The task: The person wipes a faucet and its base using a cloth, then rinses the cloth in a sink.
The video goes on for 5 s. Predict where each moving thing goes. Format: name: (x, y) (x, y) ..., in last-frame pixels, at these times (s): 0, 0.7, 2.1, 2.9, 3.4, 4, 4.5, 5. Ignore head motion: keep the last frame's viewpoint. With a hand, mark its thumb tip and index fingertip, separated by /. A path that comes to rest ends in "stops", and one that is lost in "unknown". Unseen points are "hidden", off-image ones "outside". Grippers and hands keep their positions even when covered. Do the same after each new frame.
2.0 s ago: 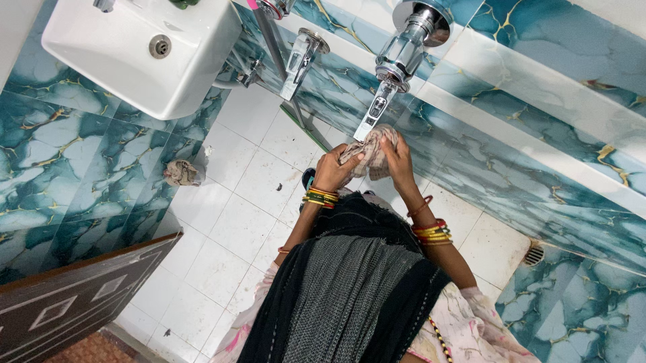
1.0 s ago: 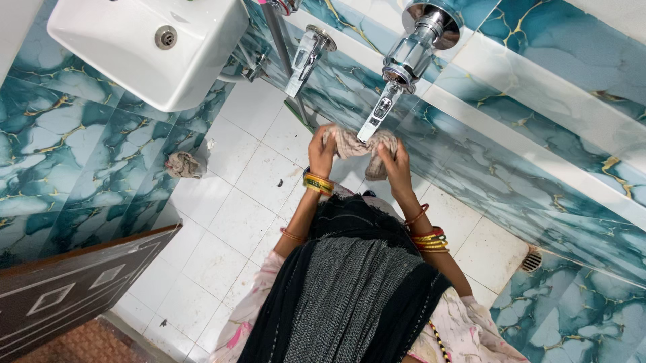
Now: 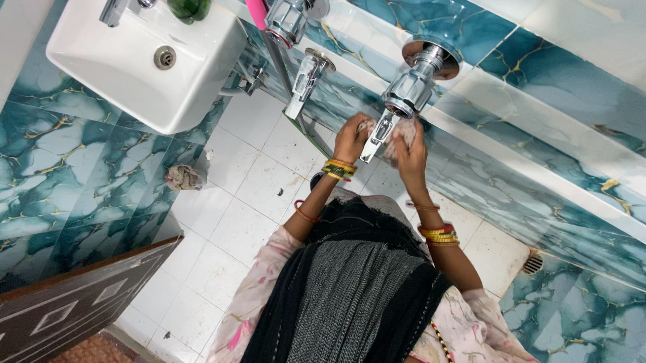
beige checkered cloth: (396, 136) (369, 187) (207, 284) outside outside outside outside outside
left hand: (367, 128)/(370, 120) (348, 182)/(348, 176) (216, 328)/(214, 317) outside outside outside outside outside
right hand: (397, 135)/(409, 117) (372, 196)/(381, 172) (214, 258)/(212, 255) outside outside outside outside outside

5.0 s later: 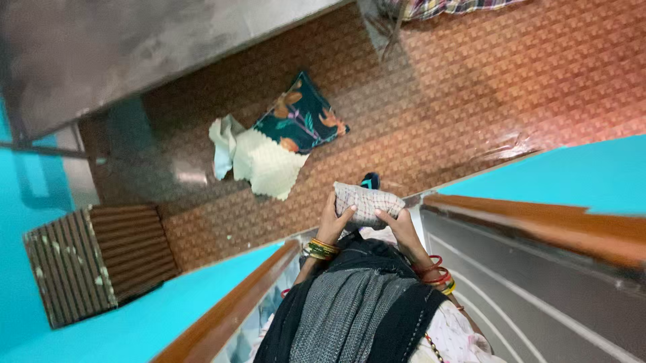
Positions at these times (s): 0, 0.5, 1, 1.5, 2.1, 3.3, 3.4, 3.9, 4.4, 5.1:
beige checkered cloth: (367, 205) (413, 127) (521, 58) (619, 14) outside outside outside outside outside outside
left hand: (354, 208)/(345, 193) (398, 123)/(386, 107) (508, 45)/(505, 32) outside outside outside outside outside outside outside
right hand: (376, 210)/(374, 202) (426, 135)/(424, 126) (531, 68)/(527, 64) (626, 28)/(627, 26) outside outside outside outside outside outside

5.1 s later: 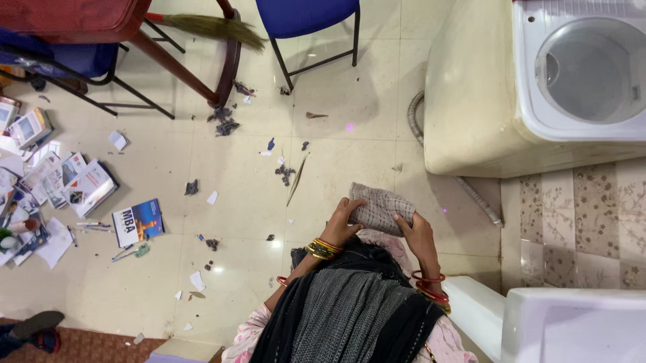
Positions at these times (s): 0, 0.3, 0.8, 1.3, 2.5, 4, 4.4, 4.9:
beige checkered cloth: (381, 209) (392, 167) (421, 37) outside outside outside outside outside
left hand: (363, 228)/(366, 202) (368, 172)/(373, 149) (394, 48)/(400, 34) outside outside outside outside outside
right hand: (394, 215)/(399, 217) (407, 161)/(411, 165) (437, 39)/(438, 49) outside outside outside outside outside

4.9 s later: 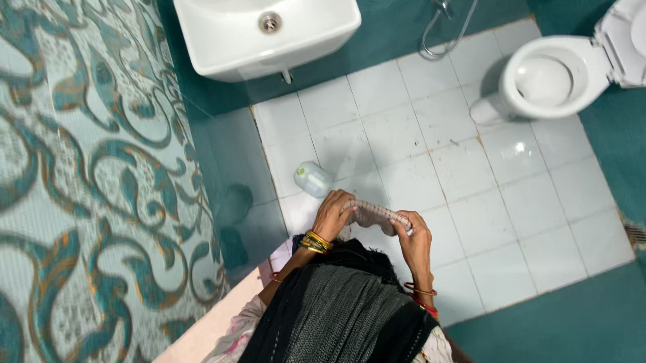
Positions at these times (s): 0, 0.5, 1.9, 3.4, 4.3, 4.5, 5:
beige checkered cloth: (376, 215) (352, 100) outside outside outside outside outside
left hand: (355, 207)/(352, 200) (326, 104)/(322, 95) outside outside outside outside outside
right hand: (395, 220)/(400, 215) (371, 98)/(372, 93) outside outside outside outside outside

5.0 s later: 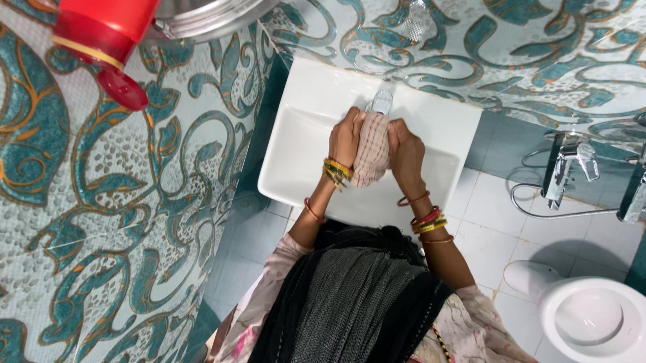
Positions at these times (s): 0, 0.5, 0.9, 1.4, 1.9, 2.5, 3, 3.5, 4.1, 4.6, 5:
beige checkered cloth: (371, 148) (374, 137) (375, 158) (382, 116) (385, 128) (386, 118) (391, 107) (408, 120) (611, 184) (566, 168) (583, 182)
left hand: (362, 112)/(360, 119) (363, 96)/(361, 105) (345, 125)/(350, 130) (388, 110)/(382, 82) (395, 90)/(392, 78) (399, 78)/(394, 74) (389, 100)/(394, 82) (412, 111)/(411, 100) (613, 184)/(623, 168) (577, 150)/(587, 134) (581, 176)/(587, 158)
right hand: (391, 122)/(391, 128) (397, 112)/(396, 117) (385, 159)/(404, 134) (389, 112)/(396, 85) (403, 100)/(390, 88) (402, 96)/(400, 81) (389, 116)/(400, 95) (407, 119)/(420, 109) (614, 191)/(636, 179) (572, 151)/(577, 154) (589, 179)/(609, 168)

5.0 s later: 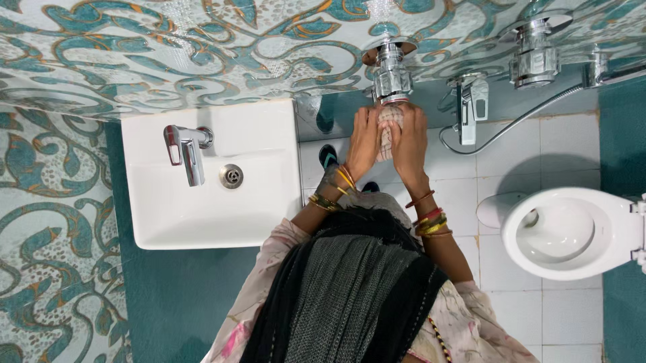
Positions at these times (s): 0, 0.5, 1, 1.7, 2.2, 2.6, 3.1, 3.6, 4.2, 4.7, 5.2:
beige checkered cloth: (389, 128) (382, 146) (385, 143) (384, 156) (401, 87) (381, 119) (389, 90) (391, 78) (418, 138) (535, 49) (550, 49)
left hand: (385, 124)/(380, 105) (378, 146)/(373, 132) (381, 135)/(374, 123) (381, 146)/(375, 134) (391, 104)/(386, 82) (366, 82)/(363, 68) (386, 80)/(392, 64) (378, 90)/(379, 68) (403, 166)/(380, 145) (513, 81)/(528, 43) (527, 71)/(529, 38)
right hand: (392, 123)/(402, 107) (388, 152)/(392, 133) (387, 134)/(399, 124) (390, 148)/(399, 136) (395, 94)/(404, 73) (369, 79)/(367, 63) (394, 81)/(399, 57) (391, 89)/(398, 61) (425, 150)/(455, 135) (513, 76)/(564, 45) (528, 72)/(563, 34)

